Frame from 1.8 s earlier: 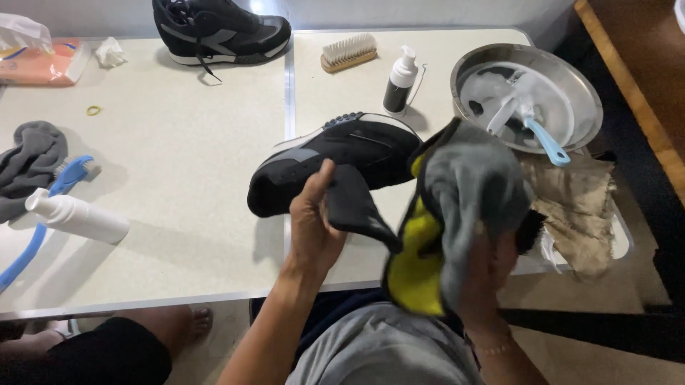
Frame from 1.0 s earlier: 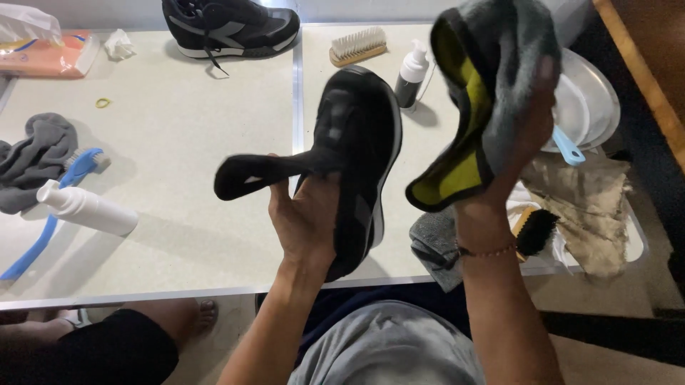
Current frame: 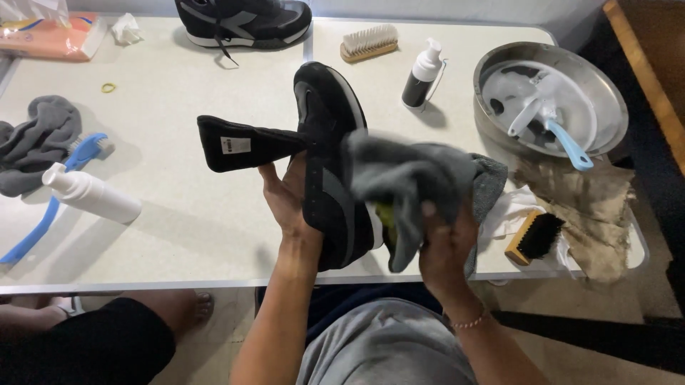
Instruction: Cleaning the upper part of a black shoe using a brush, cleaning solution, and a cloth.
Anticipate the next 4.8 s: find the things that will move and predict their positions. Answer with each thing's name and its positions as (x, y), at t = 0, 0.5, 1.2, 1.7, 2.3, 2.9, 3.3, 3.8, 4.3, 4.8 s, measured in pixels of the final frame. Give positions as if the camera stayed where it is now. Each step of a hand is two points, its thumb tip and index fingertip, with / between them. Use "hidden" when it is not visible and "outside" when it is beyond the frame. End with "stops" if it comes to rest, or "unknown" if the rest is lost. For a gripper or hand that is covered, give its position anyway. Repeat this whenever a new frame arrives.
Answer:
black sneaker without laces: (332, 166) (332, 162) (327, 142) (346, 157) (360, 164) (374, 190) (368, 190) (367, 199) stops
gray and yellow microfiber cloth: (407, 187) (379, 190) (366, 176) (388, 205) (373, 227) (507, 211) (462, 199) (480, 165) stops
left hand: (263, 145)/(309, 127) (272, 144)/(308, 127) (275, 151)/(319, 123) (297, 162)/(346, 140) (340, 175)/(360, 202) (399, 258)/(382, 204) (423, 232)/(412, 196) (349, 159)/(344, 133) (329, 162)/(320, 135) (301, 218)/(289, 192)
right hand: (422, 204)/(427, 188) (363, 242)/(378, 239) (349, 203)/(361, 196) (373, 245)/(374, 246) (363, 285)/(373, 278) (529, 225)/(520, 214) (458, 218)/(473, 200) (387, 254)/(397, 238) (401, 248)/(410, 239) (449, 216)/(431, 189)

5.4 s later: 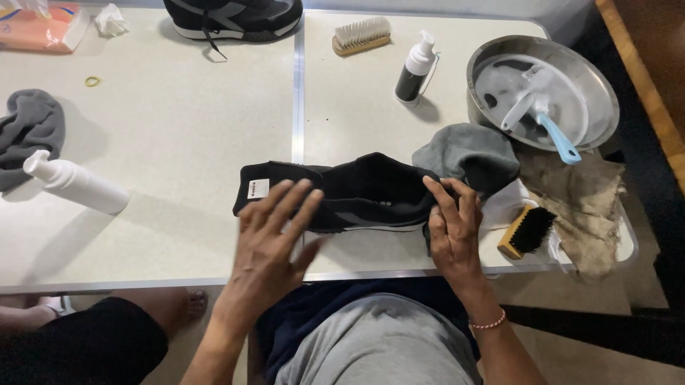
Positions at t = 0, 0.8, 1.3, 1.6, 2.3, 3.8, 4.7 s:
black sneaker without laces: (348, 198) (355, 203) (352, 194) (352, 195) (348, 190) (339, 219) (339, 219)
gray and yellow microfiber cloth: (469, 158) (469, 158) (469, 158) (469, 158) (469, 158) (478, 196) (646, 136)
black foam bottle with white pump: (415, 68) (415, 68) (415, 68) (415, 68) (415, 68) (416, 75) (451, 109)
left hand: (318, 237)/(321, 193) (344, 239)/(357, 236) (345, 236)/(356, 232) (342, 235)/(358, 234) (345, 223)/(353, 212) (427, 85)/(412, 74) (454, 143)/(433, 97)
right hand: (439, 209)/(425, 180) (415, 197)/(411, 192) (372, 144)/(389, 160) (369, 141)/(391, 161) (395, 93)/(437, 75) (524, 185)/(514, 199) outside

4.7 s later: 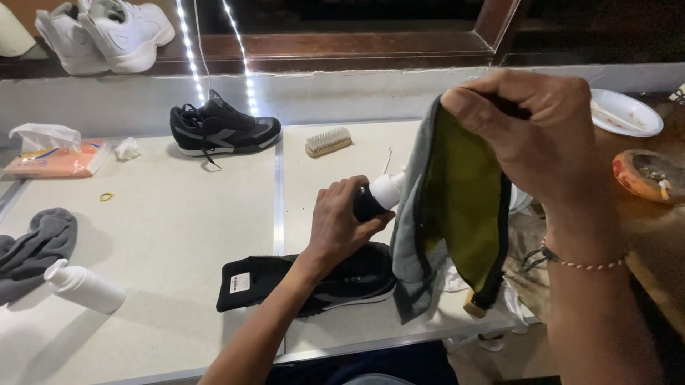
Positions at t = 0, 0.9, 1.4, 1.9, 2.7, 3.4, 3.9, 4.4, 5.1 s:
gray and yellow microfiber cloth: (449, 209) (361, 311) (360, 300) (362, 305) (422, 248) (387, 259) (380, 264) (372, 281) (386, 251)
black foam bottle with white pump: (380, 196) hidden hidden hidden (354, 273) (359, 273) (354, 274) (348, 255) (363, 286)
left hand: (389, 219)/(368, 189) (385, 326)/(380, 288) (348, 294)/(343, 277) (389, 341)/(373, 313) (377, 294)/(356, 266) (358, 293)/(363, 268) (362, 288)/(362, 270) (329, 270)/(354, 259) (347, 257)/(375, 285)
right hand: (450, 96)/(450, 101) (405, 273)/(402, 262) (409, 278)/(394, 247) (420, 263)/(391, 261) (475, 207)/(452, 215) (393, 237)/(385, 244) (397, 259)/(391, 260) (375, 275)/(370, 266) (384, 251)/(375, 247)

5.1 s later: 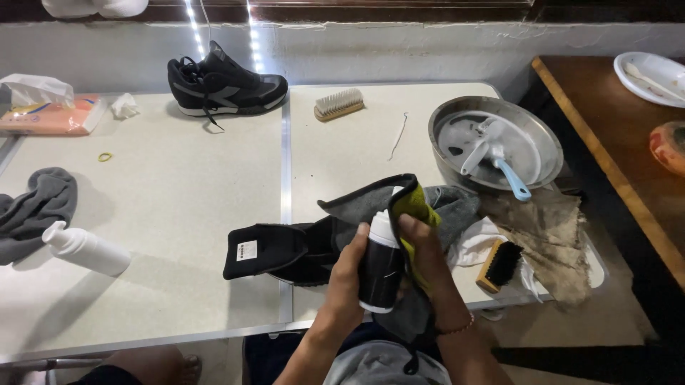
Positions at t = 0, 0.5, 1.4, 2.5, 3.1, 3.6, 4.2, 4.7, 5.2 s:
gray and yellow microfiber cloth: (405, 219) (392, 242) (415, 206) (412, 227) (397, 242) (399, 236) (367, 123) (346, 162) (346, 162)
black foam bottle with white pump: (382, 257) (371, 215) (401, 202) (400, 193) (369, 201) (337, 211) (307, 232) (342, 235) (389, 241)
left hand: (363, 224)/(392, 256) (350, 225)/(372, 230) (389, 272)/(388, 221) (386, 271)/(376, 202) (361, 238)/(369, 195) (328, 241)/(328, 206) (301, 263)/(302, 228) (351, 270)/(325, 231) (390, 287)/(371, 238)
right hand: (402, 219)/(391, 214) (404, 217)/(399, 208) (419, 195)/(414, 189) (389, 235)/(402, 200) (371, 257)/(389, 224) (394, 216)/(401, 232) (356, 97)/(374, 126) (366, 225)/(360, 183) (361, 264)/(384, 208)

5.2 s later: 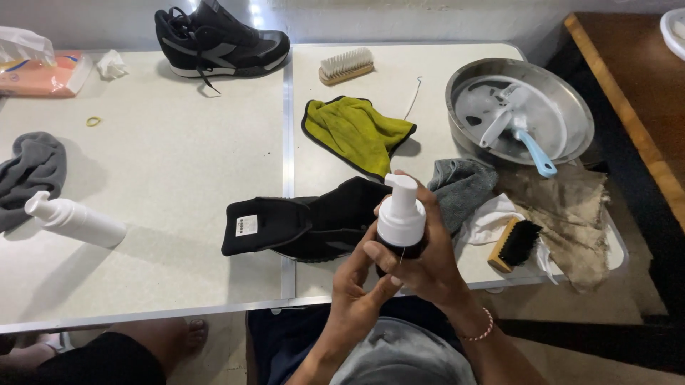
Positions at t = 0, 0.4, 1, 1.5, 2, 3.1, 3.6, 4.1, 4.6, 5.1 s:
black sneaker without laces: (321, 222) (321, 222) (329, 219) (341, 222) (337, 229) (349, 224) (353, 226) (348, 225) (343, 226) (339, 227)
black foam bottle with white pump: (401, 222) (404, 221) (409, 236) (410, 218) (408, 209) (416, 204) (413, 213) (408, 210) (384, 234) (388, 223)
left hand: (401, 273)/(380, 218) (393, 277)/(392, 244) (318, 204)/(322, 199) (323, 229)/(317, 204) (349, 233)/(323, 202) (376, 248)/(351, 191) (380, 249)/(358, 192) (376, 246)/(354, 191) (374, 250)/(347, 189) (372, 247)/(340, 188)
right hand: (369, 247)/(397, 185) (380, 236)/(404, 185) (392, 253)/(402, 200) (390, 235)/(405, 174) (396, 230)/(391, 173) (406, 226)/(393, 168) (407, 234)/(391, 183) (401, 232)/(390, 188) (383, 255)/(362, 218) (382, 245)/(369, 209)

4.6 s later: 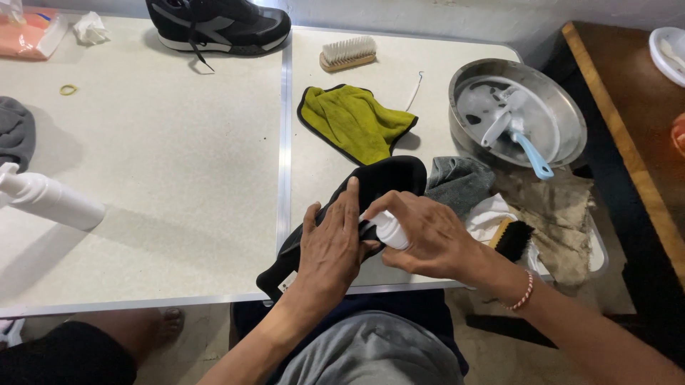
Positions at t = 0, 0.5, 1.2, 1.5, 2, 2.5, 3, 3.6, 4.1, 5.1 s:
black sneaker without laces: (351, 219) (349, 220) (350, 214) (351, 214) (350, 212) (355, 219) (358, 220) (363, 217) stops
black foam bottle with white pump: (391, 230) (394, 219) (432, 211) (432, 210) (420, 201) (428, 80) (409, 75) (416, 75) stops
light blue handled brush: (529, 151) (529, 151) (529, 151) (529, 151) (529, 151) (529, 151) (529, 151) (537, 153) (542, 140) (597, 110)
left hand: (376, 245)/(353, 181) (375, 243)/(346, 180) (367, 231)/(361, 180) (362, 233)/(365, 200) (363, 238)/(362, 213) (330, 265)/(356, 241) (339, 266)/(314, 213) (343, 268)/(309, 215) stops
right hand: (390, 251)/(370, 212) (389, 241)/(377, 204) (419, 231)/(416, 155) (418, 228)/(421, 152) (409, 224)/(404, 158) (403, 81)/(429, 60) (390, 70)/(413, 56) (507, 123)/(523, 115) (552, 155)/(567, 163) (601, 131)/(608, 152)

